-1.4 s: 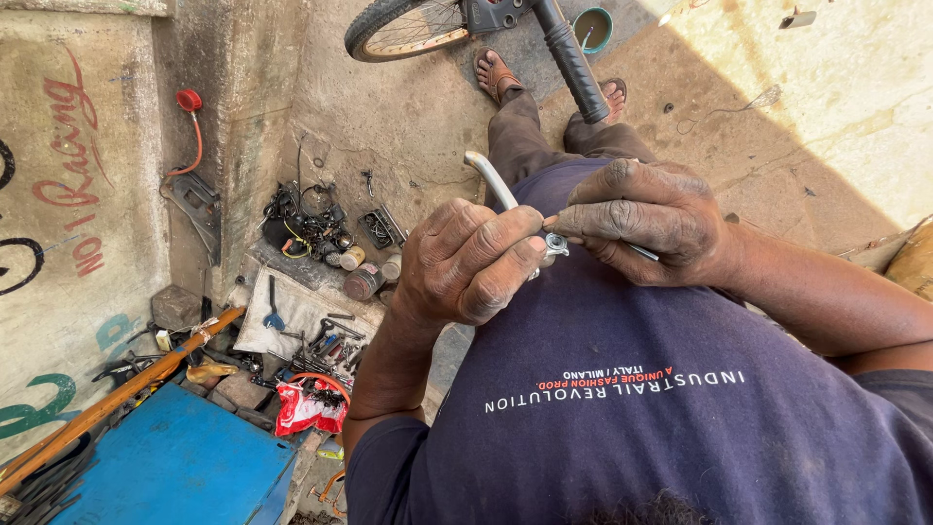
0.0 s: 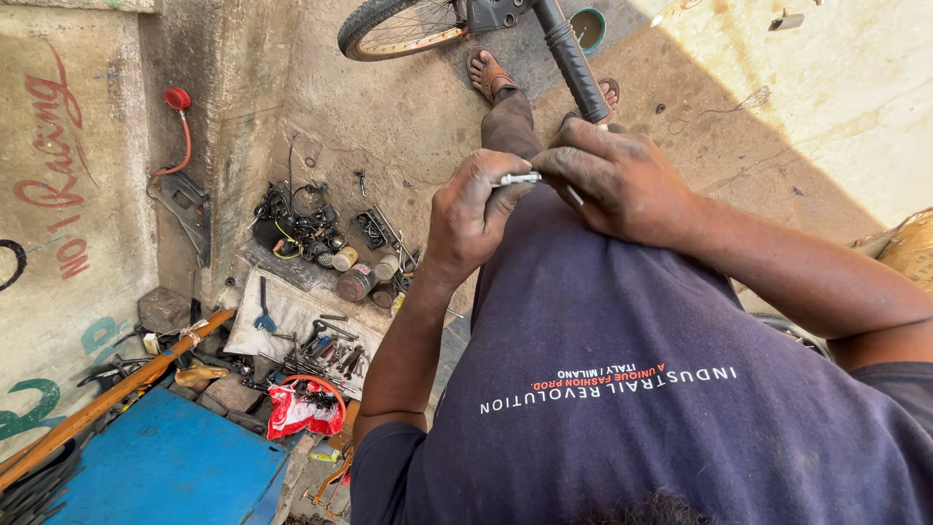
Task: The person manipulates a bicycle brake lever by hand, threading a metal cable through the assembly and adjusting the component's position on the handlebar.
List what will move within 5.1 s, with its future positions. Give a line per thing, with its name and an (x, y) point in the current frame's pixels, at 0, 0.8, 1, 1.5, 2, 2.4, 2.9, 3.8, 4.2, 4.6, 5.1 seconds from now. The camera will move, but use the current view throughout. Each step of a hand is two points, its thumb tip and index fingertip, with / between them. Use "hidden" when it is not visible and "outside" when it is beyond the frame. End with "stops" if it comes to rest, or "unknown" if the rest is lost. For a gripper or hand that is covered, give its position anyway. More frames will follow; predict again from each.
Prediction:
silver brake lever: (513, 179) (517, 69) (522, 66) (533, 59) (527, 65) (521, 69) (514, 76) (519, 78) (529, 75) (553, 54) (546, 3)
red bicycle with black handlebar: (503, 12) (503, 12) (503, 12) (496, 2) (498, 0) (496, 1) (495, 3) (497, 5) outside stops
left hand: (530, 186)/(521, 165) (483, 42)/(493, 45) (484, 36)/(497, 43) (492, 37)/(506, 32) (496, 44)/(509, 36) (497, 44)/(506, 38) (493, 50)/(502, 45) (495, 54)/(504, 46) (507, 49)/(514, 48) (542, 31)/(548, 32) outside
right hand: (546, 184)/(534, 163) (608, 63)/(602, 55) (601, 66)/(597, 56) (582, 68)/(585, 64) (581, 73)/(583, 69) (582, 77)/(588, 68) (580, 84)/(590, 71) (584, 83)/(593, 60) (567, 107)/(573, 80) (569, 85)/(585, 67) (528, 65)/(527, 56)

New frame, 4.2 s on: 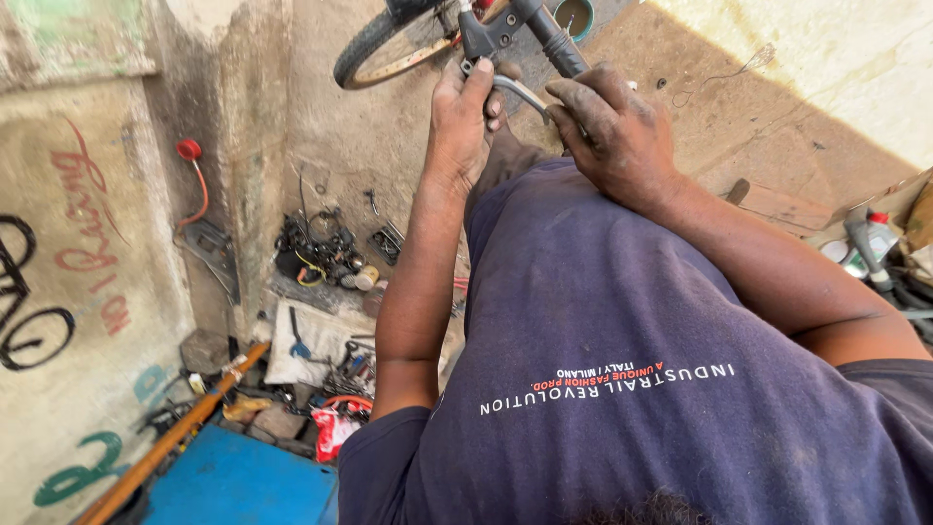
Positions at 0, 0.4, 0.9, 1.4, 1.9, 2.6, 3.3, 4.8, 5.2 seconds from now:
silver brake lever: (510, 85) (530, 63) (515, 12) (493, 2) outside outside outside (556, 14) (559, 12)
red bicycle with black handlebar: (481, 12) (481, 12) (481, 12) (481, 12) (481, 12) outside outside outside outside
left hand: (484, 64)/(492, 60) (516, 39)/(523, 38) outside outside outside outside outside outside outside
right hand: (551, 115)/(553, 88) (549, 95)/(562, 75) (507, 76)/(505, 66) outside outside outside outside outside outside

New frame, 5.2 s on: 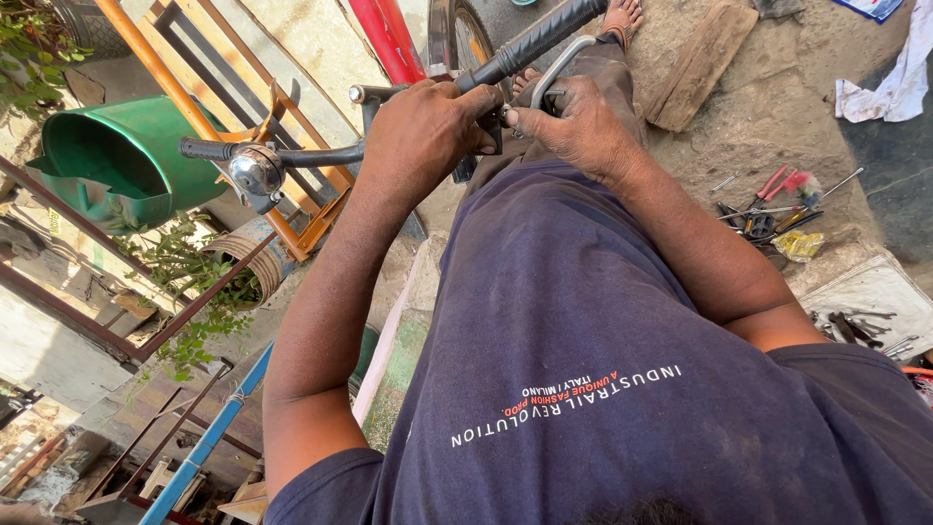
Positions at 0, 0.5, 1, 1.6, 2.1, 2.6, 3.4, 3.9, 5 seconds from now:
silver brake lever: (544, 82) (545, 83) (540, 77) (553, 75) (554, 85) (539, 96) (532, 93) (531, 63) (526, 66)
red bicycle with black handlebar: (408, 80) (411, 82) (408, 82) (412, 88) (389, 100) (389, 100) (389, 100) (389, 100) (408, 106)
small wire spring: hidden hidden hidden hidden (512, 119) (503, 139) (497, 127) (500, 102) hidden
small metal bolt: hidden hidden hidden (576, 87) (579, 99) (560, 111) (558, 106) (555, 73) (551, 83)
left hand: (492, 142)/(488, 99) (490, 144)/(490, 100) (486, 144)/(486, 102) (505, 125)/(498, 97) (500, 126)/(496, 118) (490, 131)/(495, 130) (496, 138)/(489, 117) (481, 127)/(414, 68) (499, 120)/(429, 63)
right hand: (506, 119)/(516, 117) (511, 124)/(524, 115) (513, 110)/(516, 109) (529, 104)/(525, 108) (531, 116)/(523, 125) (523, 128)/(520, 138) (505, 124)/(510, 128) (506, 97)/(509, 102) (502, 111)/(512, 106)

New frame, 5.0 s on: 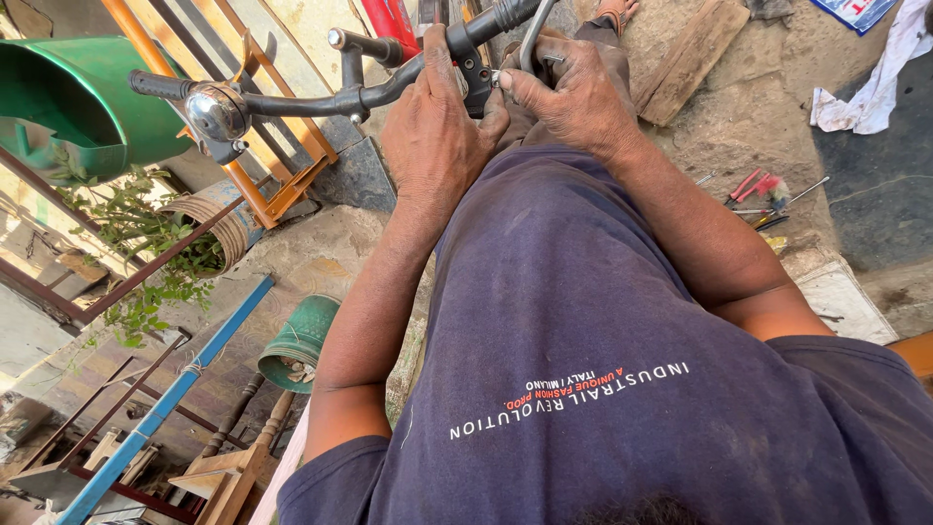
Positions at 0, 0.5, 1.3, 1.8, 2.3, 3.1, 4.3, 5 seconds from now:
silver brake lever: (529, 38) (521, 36) (541, 48) (538, 49) (538, 49) (534, 56) (537, 62) (531, 52)
red bicycle with black handlebar: (401, 66) (398, 67) (400, 61) (389, 59) (384, 58) (382, 73) (366, 81) (368, 76)
small metal bolt: (553, 58) (544, 53) (554, 72) (551, 66) (554, 69) (542, 81) hidden hidden
right hand: (500, 83)/(510, 80) (495, 77)/(504, 74) (505, 68)/(500, 74) (502, 62)/(495, 81) (507, 66)/(505, 88) (497, 67)/(498, 97) (502, 75)/(504, 89) (497, 72)/(497, 86)

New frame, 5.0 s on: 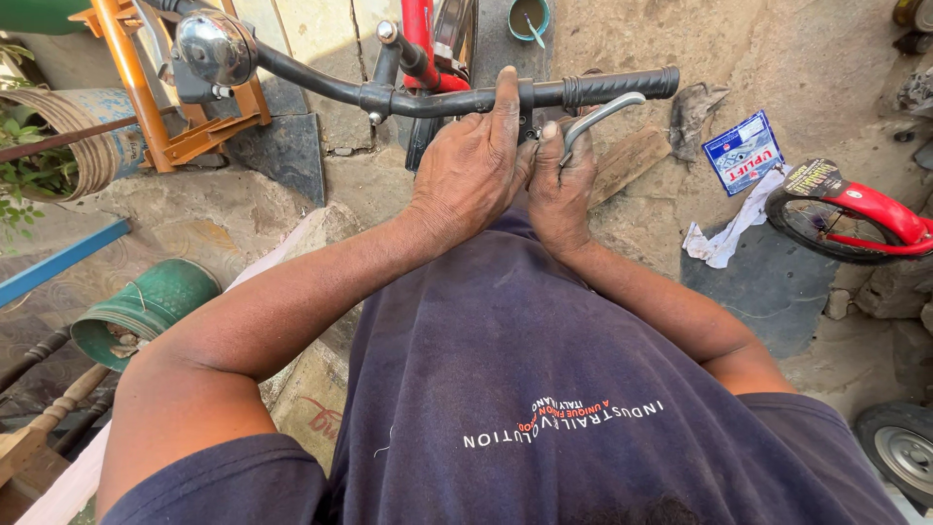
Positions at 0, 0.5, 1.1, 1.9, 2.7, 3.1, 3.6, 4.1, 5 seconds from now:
silver brake lever: (580, 125) (566, 103) (528, 127) (557, 117) (565, 116) (567, 117) (561, 117) (570, 113) (589, 118)
red bicycle with black handlebar: (430, 88) (412, 74) stops
small wire spring: hidden hidden hidden (538, 85) (553, 92) (557, 94) (560, 77) (559, 77) hidden
small metal bolt: hidden hidden (534, 141) hidden outside hidden hidden hidden hidden
left hand: (532, 153)/(500, 71) (488, 135)/(469, 92) (481, 133)/(486, 113) (513, 93)/(526, 81) (522, 94)/(544, 67) (526, 89)/(548, 52) (521, 89)/(549, 59) (532, 80)/(552, 55) (569, 67)/(539, 22)
right hand: (548, 131)/(537, 140) (543, 104)/(526, 112) (508, 147)/(497, 128) (560, 79)/(547, 63) (548, 87)/(556, 67) (556, 76)/(560, 64) (576, 64)/(593, 62) (563, 68)/(589, 57) (587, 52)/(595, 38)

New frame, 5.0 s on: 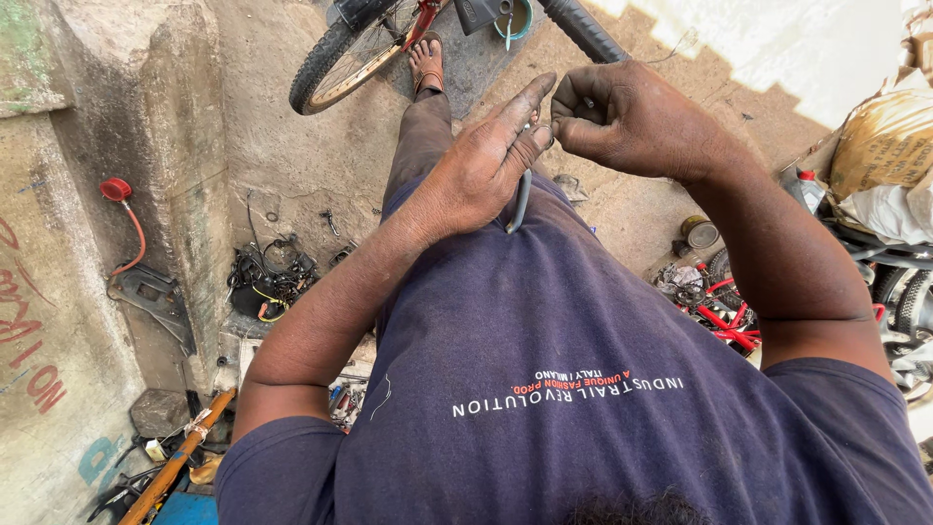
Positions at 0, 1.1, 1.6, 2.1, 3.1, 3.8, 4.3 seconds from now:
silver brake lever: (525, 178) (502, 116) (500, 132) (488, 93) (493, 74) (485, 80) (512, 122)
red bicycle with black handlebar: (426, 15) (426, 15) (426, 15) (426, 15) (426, 15) outside outside
small wire spring: hidden hidden (517, 99) (497, 40) hidden hidden hidden
left hand: (547, 133)/(546, 75) (490, 79)/(492, 72) (509, 94)/(511, 89) (492, 55)/(499, 63) (483, 28)/(494, 36) (479, 31)/(482, 41) (509, 80)/(512, 81)
right hand: (561, 133)/(571, 129) (540, 132)/(542, 140) (523, 104)/(524, 80) (507, 59)/(507, 33) (539, 32)/(545, 6) (520, 35)/(562, 28) (524, 62)/(563, 51)

